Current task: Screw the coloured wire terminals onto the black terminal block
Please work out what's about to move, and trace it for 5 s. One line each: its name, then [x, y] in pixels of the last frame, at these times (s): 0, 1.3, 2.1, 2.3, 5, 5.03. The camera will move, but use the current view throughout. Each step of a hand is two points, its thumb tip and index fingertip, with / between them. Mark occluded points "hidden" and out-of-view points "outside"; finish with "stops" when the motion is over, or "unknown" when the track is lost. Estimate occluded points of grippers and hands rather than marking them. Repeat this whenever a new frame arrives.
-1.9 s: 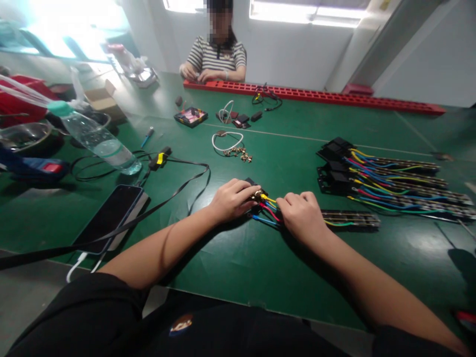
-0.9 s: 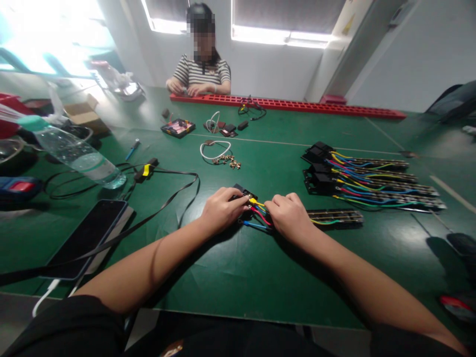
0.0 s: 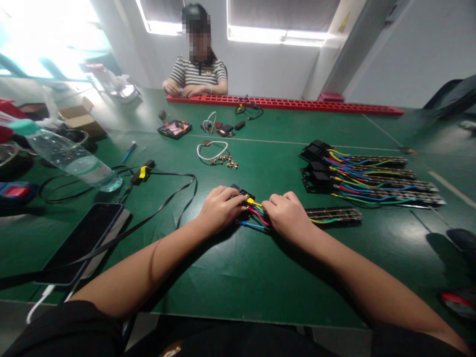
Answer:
black terminal block assembly with coloured wires: [266, 215] [267, 216] [267, 216] [267, 215] [279, 216] [279, 216]

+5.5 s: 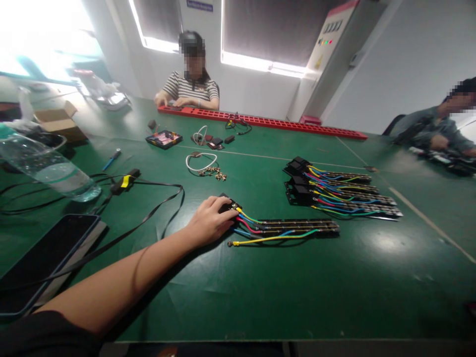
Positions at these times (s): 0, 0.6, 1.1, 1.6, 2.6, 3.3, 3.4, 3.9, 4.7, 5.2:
black and orange cordless drill: hidden [382, 211] [335, 220] [335, 223] [332, 224] [326, 224] [324, 227] [309, 240] [300, 253] [309, 232]
black terminal block assembly with coloured wires: [264, 227] [265, 228] [264, 227] [263, 228] [262, 227] [264, 226] [263, 227] [255, 229] [248, 228] [261, 227]

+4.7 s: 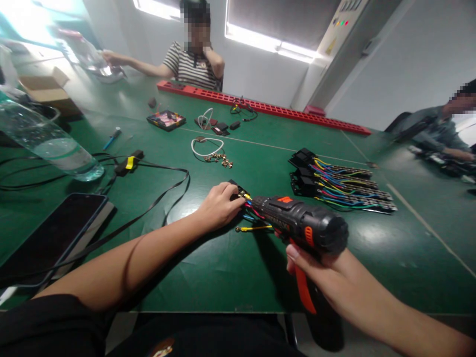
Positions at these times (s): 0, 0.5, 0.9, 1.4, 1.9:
black and orange cordless drill: [306, 240] [317, 222] [319, 208] [319, 194] [303, 192]
black terminal block assembly with coloured wires: [255, 215] [268, 215] stops
right hand: [283, 245]/[288, 258] [297, 220]/[290, 224] [297, 208]/[296, 214] [299, 203]/[301, 209] [281, 221]/[271, 207]

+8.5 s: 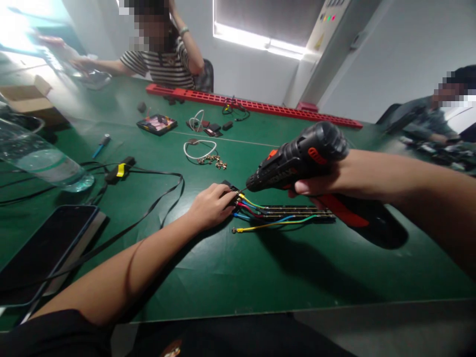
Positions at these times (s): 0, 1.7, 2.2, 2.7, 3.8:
black and orange cordless drill: [316, 171] hidden [278, 150] [279, 151] hidden

